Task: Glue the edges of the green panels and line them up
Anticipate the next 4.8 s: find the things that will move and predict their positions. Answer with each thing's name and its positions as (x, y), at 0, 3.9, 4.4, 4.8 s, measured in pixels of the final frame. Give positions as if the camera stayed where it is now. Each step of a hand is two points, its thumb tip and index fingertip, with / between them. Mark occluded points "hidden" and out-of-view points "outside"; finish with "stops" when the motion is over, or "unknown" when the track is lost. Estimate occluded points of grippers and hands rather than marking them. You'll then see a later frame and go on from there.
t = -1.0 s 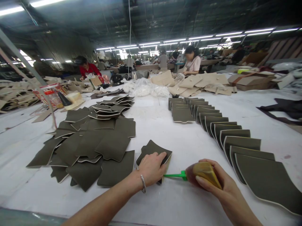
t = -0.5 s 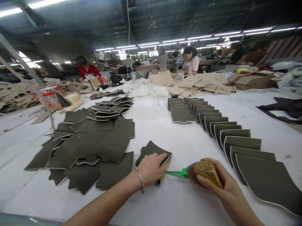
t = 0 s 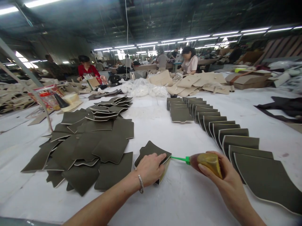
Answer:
amber glue bottle with green nozzle: (205, 164) hidden (231, 178) (238, 182)
small stack of dark green panels: (153, 158) (156, 147) (158, 147) (158, 147)
left hand: (162, 164)/(167, 156) (167, 162)/(155, 146) (169, 158)/(164, 148) (167, 153)/(166, 152)

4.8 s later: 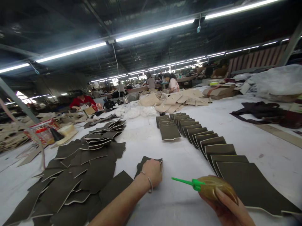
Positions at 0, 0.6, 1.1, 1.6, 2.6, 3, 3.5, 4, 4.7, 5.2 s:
amber glue bottle with green nozzle: (215, 190) (199, 188) (194, 186) (197, 181) (196, 200) (196, 199) (196, 204) (199, 198) (202, 194) (202, 185)
small stack of dark green panels: (149, 168) (153, 181) stops
left hand: (158, 173)/(158, 171) (159, 185)/(164, 181) (162, 188)/(165, 181) (163, 189)/(165, 179) (164, 190)/(164, 178) (164, 190)/(164, 178) (164, 190)/(164, 177) (163, 189)/(165, 178) stops
right hand: (218, 185)/(213, 176) (192, 189)/(199, 173) (188, 186)/(193, 171) (191, 184)/(198, 171) (193, 194)/(196, 181) (193, 199)/(195, 184) (193, 203)/(194, 185) (197, 198)/(199, 181) (197, 197)/(202, 182) (198, 185)/(204, 173)

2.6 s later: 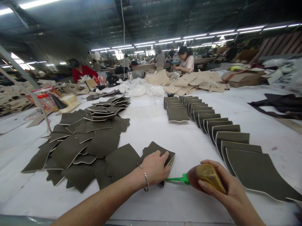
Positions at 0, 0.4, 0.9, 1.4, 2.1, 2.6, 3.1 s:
amber glue bottle with green nozzle: (204, 178) (204, 177) (203, 181) (207, 176) (210, 173) (211, 165) (210, 169)
right hand: (202, 172)/(205, 161) (201, 177)/(203, 164) (201, 179)/(203, 164) (204, 176)/(208, 162) (205, 175)/(210, 163) (207, 165)/(214, 156) (207, 167)/(209, 159)

